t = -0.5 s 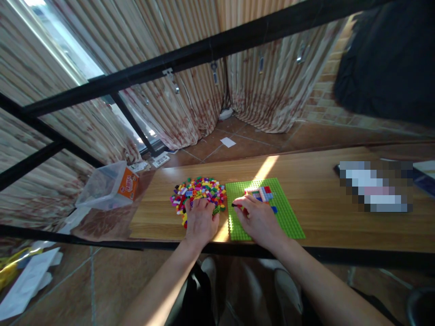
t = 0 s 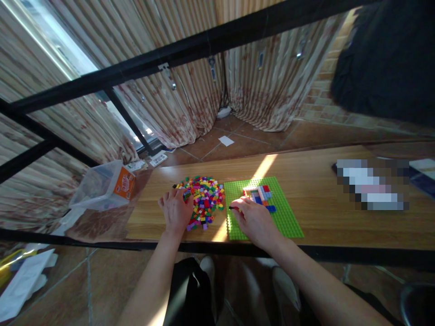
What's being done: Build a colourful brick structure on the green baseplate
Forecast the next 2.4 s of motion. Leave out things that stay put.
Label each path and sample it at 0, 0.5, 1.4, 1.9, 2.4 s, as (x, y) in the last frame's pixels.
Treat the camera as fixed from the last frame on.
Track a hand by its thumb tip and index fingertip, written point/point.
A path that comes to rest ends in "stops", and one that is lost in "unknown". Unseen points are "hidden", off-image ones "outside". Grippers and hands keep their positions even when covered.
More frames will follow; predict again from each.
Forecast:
left hand: (191, 197)/(188, 192) (225, 207)/(220, 192) (177, 216)/(167, 207) (185, 230)/(178, 214) (185, 225)/(185, 218)

